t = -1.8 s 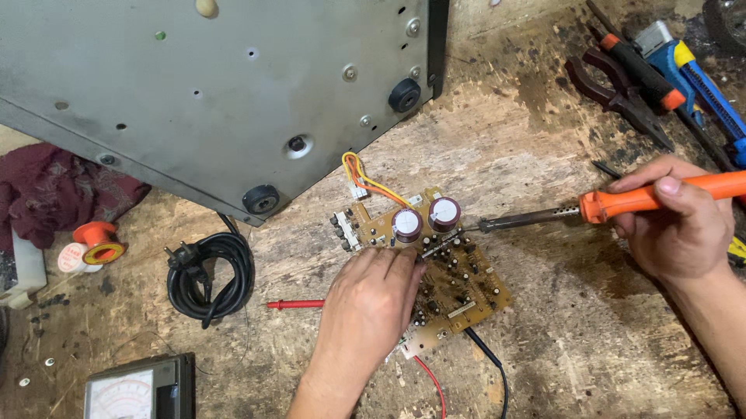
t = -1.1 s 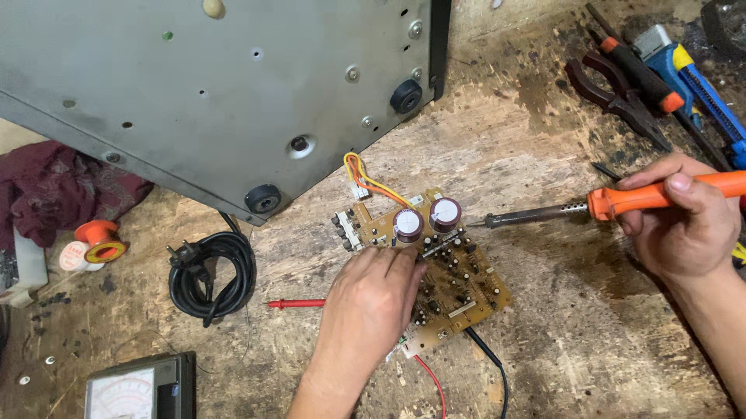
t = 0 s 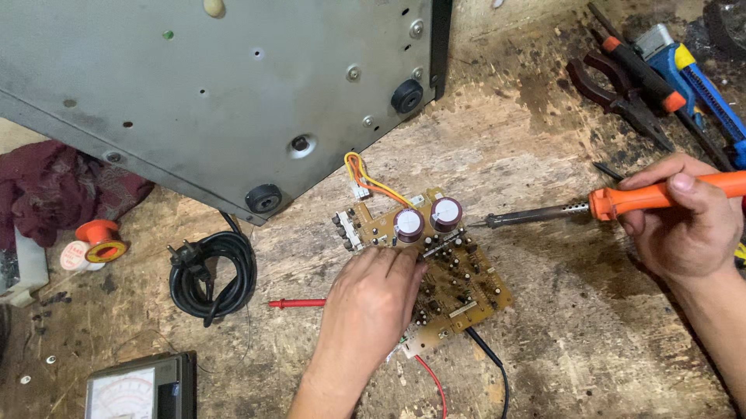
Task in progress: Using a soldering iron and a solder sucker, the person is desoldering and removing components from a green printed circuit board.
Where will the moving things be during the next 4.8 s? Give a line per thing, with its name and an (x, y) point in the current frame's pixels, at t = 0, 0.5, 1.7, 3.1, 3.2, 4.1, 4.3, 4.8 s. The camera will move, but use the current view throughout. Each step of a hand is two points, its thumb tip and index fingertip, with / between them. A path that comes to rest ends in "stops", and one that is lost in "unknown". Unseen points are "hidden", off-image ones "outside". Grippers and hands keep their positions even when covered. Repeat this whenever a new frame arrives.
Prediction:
small screwdriver with amber handle: (423, 256) (423, 257) (423, 258) (422, 258) (422, 257) (413, 250) (413, 250) (384, 236)
left hand: (424, 270)/(414, 253) (423, 271)/(414, 248) (422, 271)/(414, 253) (423, 270)/(412, 252) (423, 270)/(414, 247) (414, 262)/(403, 246) (413, 261)/(403, 244) (395, 242)/(387, 223)
right hand: (672, 186)/(634, 186) (675, 186)/(632, 187) (666, 187)/(624, 187) (655, 186)/(619, 189) (655, 186)/(617, 190) (661, 187)/(622, 190) (665, 188)/(622, 187) (686, 178)/(643, 183)

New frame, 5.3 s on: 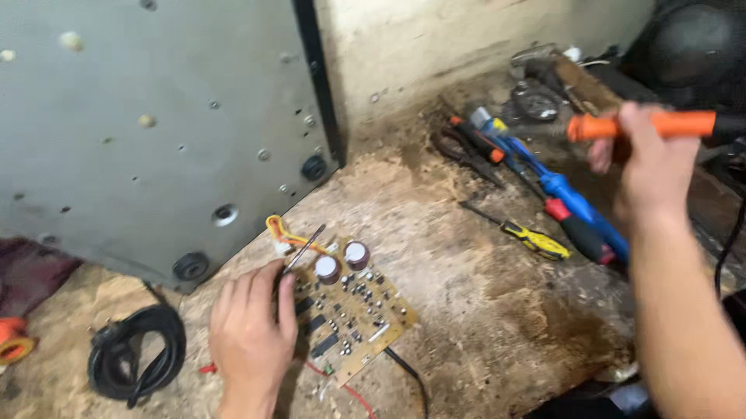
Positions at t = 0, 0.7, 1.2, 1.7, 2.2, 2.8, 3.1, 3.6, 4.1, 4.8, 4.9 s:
orange-handled soldering iron: (592, 127) (571, 66) (589, 77) hidden hidden hidden hidden hidden hidden hidden hidden
small screwdriver with amber handle: (287, 269) (295, 273) (419, 201) (438, 209) stops
red multimeter probe: (210, 369) (210, 369) (210, 369) (251, 370) (168, 412) (320, 271) (334, 280) (339, 281) (343, 285) stops
black multimeter probe: (393, 355) (393, 355) (393, 355) (411, 307) (429, 256) (414, 261) (403, 268) stops
left hand: (289, 276)/(279, 263) (295, 285)/(282, 266) (369, 369)/(327, 307) (235, 397)/(227, 357) (189, 400)/(185, 377) (334, 267)/(335, 255) (350, 279)/(349, 270) (349, 280)/(351, 272) stops
right hand: (626, 106)/(624, 122) (602, 54)/(562, 76) (410, 215)/(411, 230) (390, 387)/(399, 366) (431, 299)/(420, 299) (401, 263)/(398, 249) (385, 270)/(381, 265) stops

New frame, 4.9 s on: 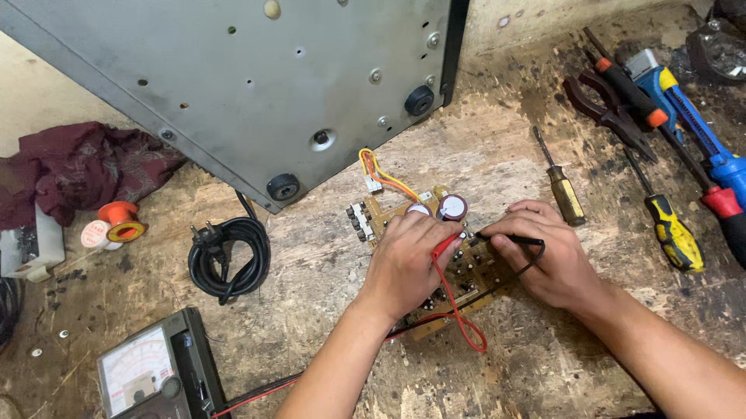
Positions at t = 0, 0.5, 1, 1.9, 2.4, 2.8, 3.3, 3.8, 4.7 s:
red multimeter probe: (446, 243) (443, 250) (453, 244) (418, 232) (412, 230) (412, 231) (365, 239) (326, 240) (354, 249)
black multimeter probe: (513, 240) (506, 242) (497, 236) (525, 252) (524, 258) (528, 259) (524, 277) (504, 254) (469, 269)
left hand: (457, 242)/(460, 229) (452, 245)/(456, 230) (457, 244)/(464, 224) (442, 230)/(441, 225) (435, 226)/(434, 223) (435, 227)/(436, 222) (389, 240)/(393, 229) (345, 238)/(346, 224) (370, 249)/(375, 243)
right hand: (496, 236)/(485, 232) (497, 243)/(488, 235) (512, 233)/(498, 230) (501, 244)/(494, 240) (496, 249)/(497, 257) (500, 250)/(501, 258) (498, 259)/(487, 246) (493, 248)/(481, 226) (453, 253)/(446, 245)

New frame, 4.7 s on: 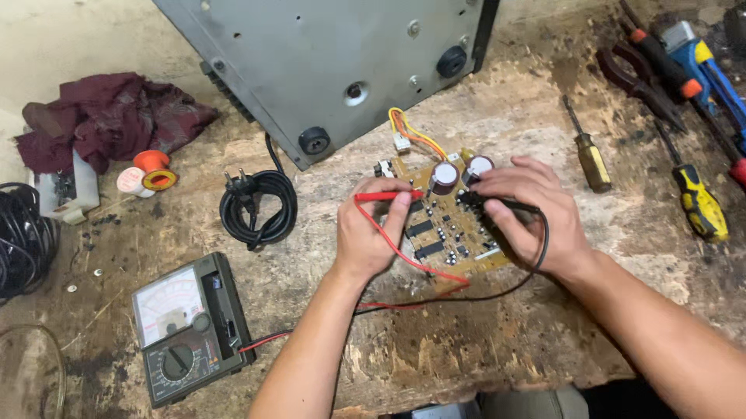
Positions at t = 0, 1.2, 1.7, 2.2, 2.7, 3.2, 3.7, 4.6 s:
red multimeter probe: (387, 196) (393, 197) (412, 208) stops
black multimeter probe: (508, 203) (499, 204) (497, 210) (493, 211) (487, 212) (482, 204) (482, 214) (485, 214)
left hand: (404, 193)/(408, 189) (409, 195)/(411, 191) (430, 208)/(433, 199) (433, 209)/(434, 201) (433, 212)/(436, 203) (433, 218)/(435, 197) (434, 212)/(433, 202) (433, 209)/(435, 203)
right hand: (485, 201)/(479, 194) (475, 208)/(469, 207) (473, 211)/(468, 207) (469, 213)/(463, 208) (465, 213)/(457, 209) (469, 215)/(461, 208) (462, 220)/(460, 212) (461, 214)/(455, 211)

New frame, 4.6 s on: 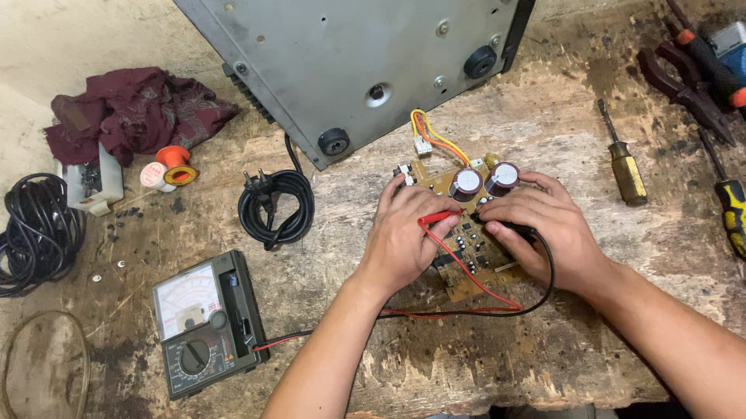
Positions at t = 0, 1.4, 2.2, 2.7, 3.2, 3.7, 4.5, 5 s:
red multimeter probe: (438, 216) (448, 227) (449, 225) (447, 226) (448, 228) (447, 227) (444, 226) (397, 198)
black multimeter probe: (511, 226) (518, 225) (518, 225) (523, 228) (523, 232) (521, 229) (521, 230) (548, 217)
left hand: (456, 218)/(458, 210) (466, 230)/(467, 221) (462, 237)/(464, 217) (468, 232)/(468, 222) (468, 231)/(469, 226) (468, 230)/(469, 226) (465, 228)/(467, 225) (412, 193)/(419, 186)
right hand: (485, 225)/(479, 220) (494, 222)/(492, 225) (496, 224)/(492, 224) (497, 225)/(495, 232) (497, 229)/(495, 238) (497, 225)/(498, 234) (496, 225)/(495, 234) (521, 214)/(521, 219)

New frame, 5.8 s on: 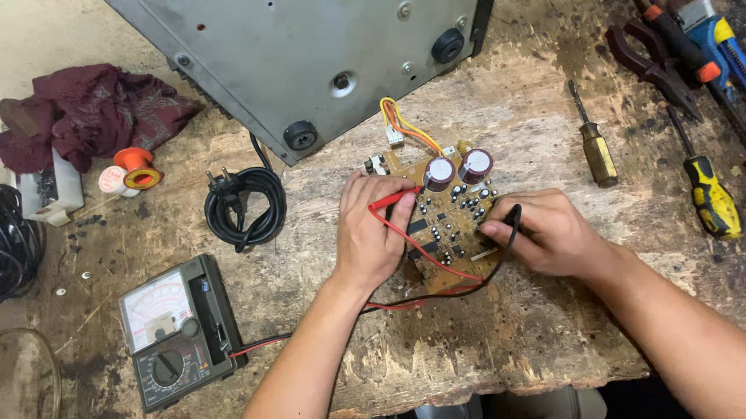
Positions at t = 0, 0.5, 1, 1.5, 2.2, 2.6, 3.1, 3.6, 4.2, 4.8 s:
red multimeter probe: (394, 198) (393, 197) (393, 197) (394, 197) (392, 198) (392, 196) (392, 197) (391, 196) (384, 195) (347, 189)
black multimeter probe: (504, 220) (517, 216) (515, 219) (506, 221) (511, 220) (507, 221) (503, 223) (512, 218) (525, 199) (516, 192)
left hand: (409, 196)/(413, 189) (408, 195)/(410, 189) (408, 195)/(410, 189) (408, 195)/(410, 189) (410, 196)/(412, 189) (410, 196)/(411, 188) (408, 195)/(410, 190) (408, 195)/(410, 190) (396, 191)/(403, 183) (357, 181)/(369, 175)
right hand: (481, 224)/(490, 235) (492, 219)/(497, 233) (491, 220)/(501, 235) (484, 223)/(492, 235) (485, 224)/(496, 237) (485, 223)/(493, 234) (481, 227)/(493, 240) (488, 220)/(496, 236) (502, 194)/(493, 197) (487, 190)/(489, 180)

